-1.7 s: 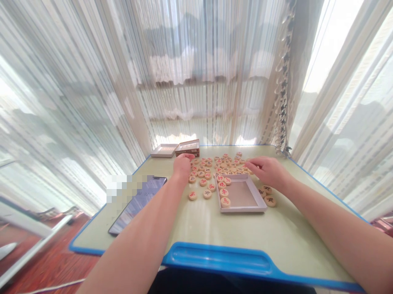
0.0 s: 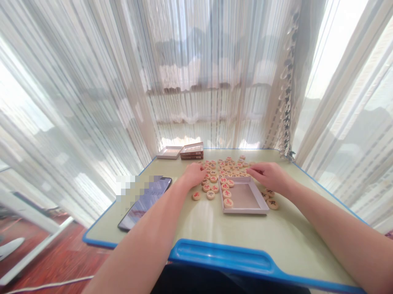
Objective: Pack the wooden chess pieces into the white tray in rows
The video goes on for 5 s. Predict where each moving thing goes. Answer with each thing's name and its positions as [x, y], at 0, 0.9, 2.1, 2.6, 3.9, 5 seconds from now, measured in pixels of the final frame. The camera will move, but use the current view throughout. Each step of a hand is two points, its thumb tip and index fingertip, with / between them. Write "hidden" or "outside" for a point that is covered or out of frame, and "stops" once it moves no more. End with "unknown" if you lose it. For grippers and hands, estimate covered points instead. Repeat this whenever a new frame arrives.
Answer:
left hand: [207, 171]/[204, 176] [207, 181]/[204, 182] [228, 168]/[230, 171] [220, 171]/[225, 173] [216, 170]/[221, 172] unknown
right hand: [248, 169]/[254, 179] [248, 172]/[253, 181] [234, 177]/[233, 172] [233, 183]/[230, 180] [233, 182]/[231, 179] [250, 166]/[243, 168]

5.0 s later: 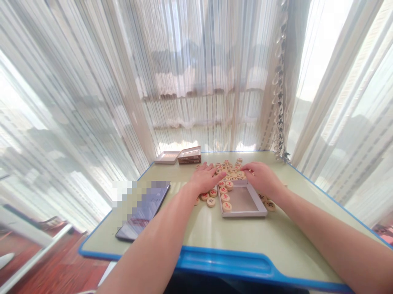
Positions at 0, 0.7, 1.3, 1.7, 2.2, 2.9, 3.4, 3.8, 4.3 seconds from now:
round wooden chess piece: hidden hidden [216, 170] [230, 173] [233, 178] [235, 196] [232, 195] stops
right hand: [246, 169]/[239, 171] [245, 172]/[237, 173] [238, 175]/[233, 170] [234, 181]/[231, 176] [236, 182]/[233, 178] [239, 196]/[239, 197] [235, 197]/[234, 198] [235, 196]/[234, 198] [235, 194]/[233, 194]

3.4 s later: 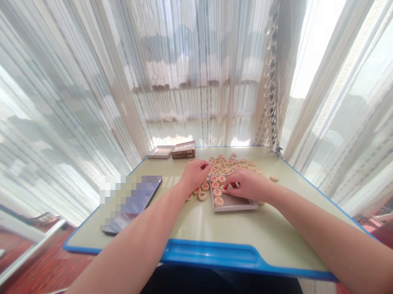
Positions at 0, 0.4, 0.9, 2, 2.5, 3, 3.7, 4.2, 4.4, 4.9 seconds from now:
right hand: [227, 190]/[226, 191] [227, 189]/[226, 191] [227, 187]/[226, 187] [226, 188]/[227, 190] [226, 187]/[226, 187] [229, 180]/[227, 183] [228, 180]/[227, 183] [230, 173]/[230, 177] [237, 163]/[235, 165] [231, 167]/[230, 174]

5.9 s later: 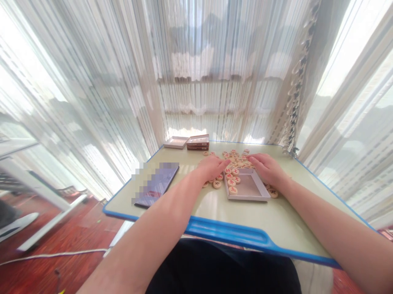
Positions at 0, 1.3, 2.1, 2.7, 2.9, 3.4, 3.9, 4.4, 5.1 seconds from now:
round wooden chess piece: hidden hidden [221, 164] [230, 157] [234, 156] [241, 159] [241, 164] [258, 184] [258, 184]
left hand: [230, 160]/[222, 172] [214, 163]/[223, 162] [222, 164]/[222, 164] [230, 155]/[227, 155] [232, 156]/[230, 155] [239, 162]/[239, 160] [238, 159]/[236, 163] [232, 162]/[231, 165] [227, 164]/[228, 166]
right hand: [251, 159]/[245, 160] [250, 155]/[249, 164] [247, 157]/[257, 170] [245, 163]/[242, 163] [240, 164]/[238, 160] [239, 165]/[238, 159] [240, 164]/[238, 164] [239, 170]/[241, 169] [237, 172]/[236, 170]

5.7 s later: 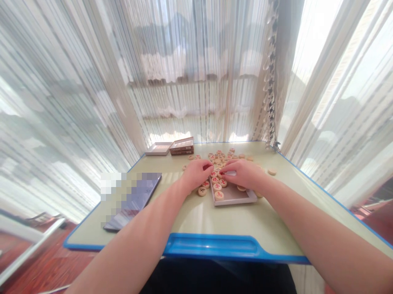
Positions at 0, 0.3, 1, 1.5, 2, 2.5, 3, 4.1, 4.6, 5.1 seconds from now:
round wooden chess piece: [241, 188] [241, 188] [241, 188] [241, 188] [241, 188] [241, 188] [241, 188] [228, 179] [225, 170] [219, 167]
left hand: [213, 168]/[214, 171] [213, 168]/[214, 172] [213, 168]/[214, 172] [212, 167]/[212, 172] [203, 162]/[204, 167] [207, 165]/[207, 170] [209, 166]/[210, 170] [208, 167]/[210, 169] [217, 167]/[219, 168] [220, 165]/[220, 170]
right hand: [222, 175]/[220, 175] [223, 175]/[220, 175] [228, 171]/[224, 170] [230, 169]/[226, 171] [231, 169]/[226, 170] [230, 168]/[224, 169] [230, 168]/[223, 170] [228, 184]/[227, 181] [227, 175]/[224, 168] [221, 171]/[224, 166]

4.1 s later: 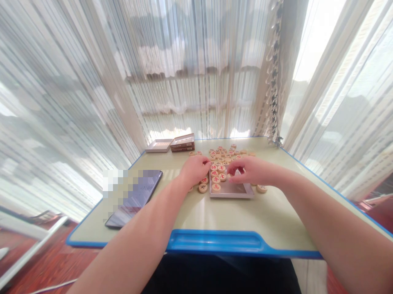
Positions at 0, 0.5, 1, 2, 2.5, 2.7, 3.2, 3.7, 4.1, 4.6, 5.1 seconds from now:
round wooden chess piece: [232, 174] [228, 165] [222, 162] [225, 163] [223, 175] [222, 174] [223, 176] [223, 182] [223, 181] [224, 176] [223, 178]
left hand: [210, 163]/[211, 165] [219, 163]/[221, 163] [222, 160]/[222, 166] [220, 156]/[222, 157] [214, 155]/[215, 156] [214, 156]/[215, 158] [215, 157]/[215, 159] stops
right hand: [231, 180]/[230, 176] [230, 170]/[227, 163] [223, 167]/[227, 162] [227, 167]/[225, 162] [224, 178]/[226, 174] [224, 177]/[225, 174] [227, 176]/[228, 174] [230, 183]/[223, 188] [228, 183]/[222, 187] [232, 177]/[230, 181] [226, 177]/[231, 181]

